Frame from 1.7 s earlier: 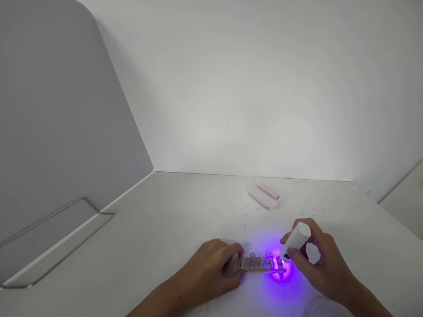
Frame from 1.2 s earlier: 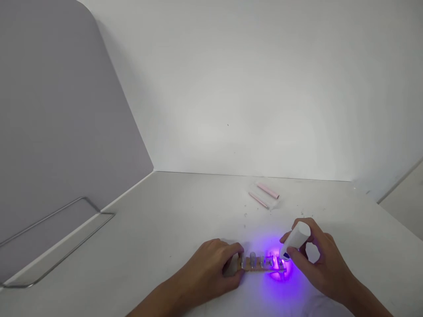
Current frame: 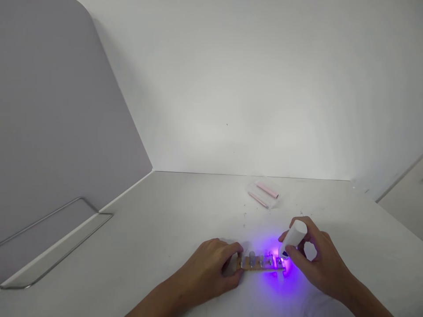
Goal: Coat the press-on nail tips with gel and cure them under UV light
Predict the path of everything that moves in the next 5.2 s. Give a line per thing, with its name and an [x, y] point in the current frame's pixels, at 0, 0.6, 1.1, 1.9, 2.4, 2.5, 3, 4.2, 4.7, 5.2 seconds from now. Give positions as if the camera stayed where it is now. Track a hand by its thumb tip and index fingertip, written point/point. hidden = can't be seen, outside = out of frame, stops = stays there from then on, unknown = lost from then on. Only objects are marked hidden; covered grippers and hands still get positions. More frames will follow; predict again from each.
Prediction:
white handheld UV lamp: [293, 239] [293, 238] [293, 238] [293, 237] [293, 238] [293, 238] [293, 238] [300, 229] [303, 229] [307, 234]
stand with press-on nail tips: [262, 262] [262, 262] [261, 263] [261, 264] [261, 263] [261, 263] [261, 262] [259, 261] [259, 253] [258, 256]
left hand: [234, 270]/[238, 265] [234, 270]/[237, 266] [233, 271]/[235, 267] [234, 271]/[238, 266] [234, 270]/[237, 267] [235, 270]/[237, 267] [235, 269]/[238, 265] [236, 272]/[239, 266] [243, 264]/[234, 252] [243, 269]/[230, 258]
right hand: [288, 245]/[285, 239] [288, 244]/[285, 240] [289, 243]/[286, 239] [288, 243]/[286, 239] [288, 243]/[286, 240] [287, 243]/[284, 239] [288, 245]/[287, 240] [295, 233]/[296, 229] [297, 233]/[301, 225] [299, 238]/[308, 228]

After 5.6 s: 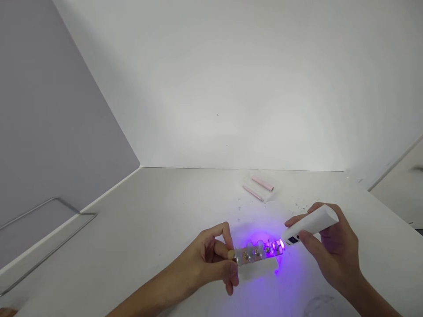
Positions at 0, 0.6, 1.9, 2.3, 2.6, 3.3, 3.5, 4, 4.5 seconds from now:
white handheld UV lamp: [309, 225] [312, 227] [308, 228] [308, 229] [308, 228] [309, 230] [308, 230] [300, 226] [293, 230]
left hand: [239, 266]/[226, 257] [239, 267]/[225, 258] [238, 269]/[226, 257] [236, 267]/[225, 254] [236, 266]/[225, 254] [236, 266]/[226, 253] [235, 267]/[225, 254] [239, 271]/[230, 258] [241, 258]/[238, 257]
right hand: [301, 228]/[308, 219] [303, 231]/[310, 221] [300, 231]/[306, 221] [300, 232]/[305, 222] [301, 232]/[306, 223] [301, 233]/[306, 224] [301, 233]/[306, 224] [296, 230]/[298, 222] [289, 235]/[288, 230]

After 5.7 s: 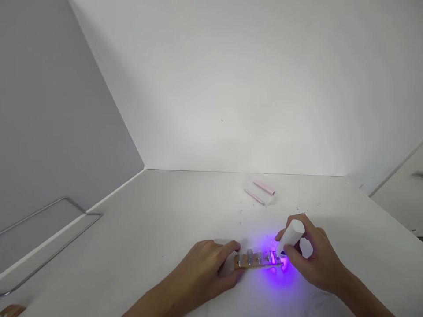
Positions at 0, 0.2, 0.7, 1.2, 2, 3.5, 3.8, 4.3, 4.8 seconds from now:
left hand: [237, 266]/[238, 256] [239, 267]/[240, 252] [239, 266]/[240, 253] [234, 265]/[229, 266] [233, 263]/[229, 266] [230, 265]/[237, 262] [231, 266]/[237, 263] [228, 268]/[235, 264] [230, 266]/[238, 258]

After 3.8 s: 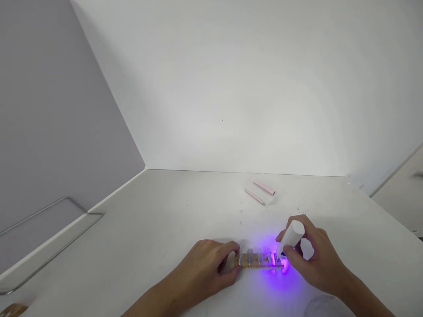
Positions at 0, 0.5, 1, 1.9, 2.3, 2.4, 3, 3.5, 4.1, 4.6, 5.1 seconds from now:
left hand: [231, 267]/[237, 263] [229, 268]/[235, 264] [231, 266]/[239, 258] [234, 263]/[240, 253] [235, 263]/[240, 255] [235, 263]/[240, 255] [235, 262]/[240, 254] [234, 262]/[240, 253] [233, 262]/[239, 255] [235, 262]/[238, 257] [236, 268]/[239, 253]

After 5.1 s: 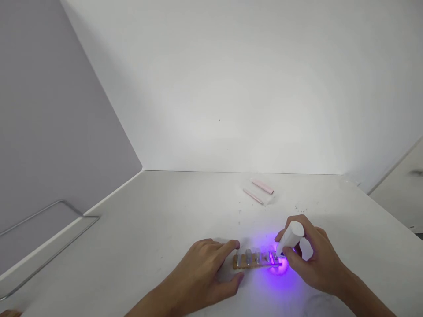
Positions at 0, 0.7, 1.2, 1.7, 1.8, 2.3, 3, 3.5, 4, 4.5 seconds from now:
left hand: [236, 268]/[239, 253] [230, 243]/[226, 251] [229, 243]/[217, 261] [229, 244]/[219, 261] [229, 244]/[219, 261] [229, 245]/[219, 263] [229, 245]/[218, 263] [229, 245]/[220, 262] [225, 246]/[227, 253] [226, 248]/[224, 257]

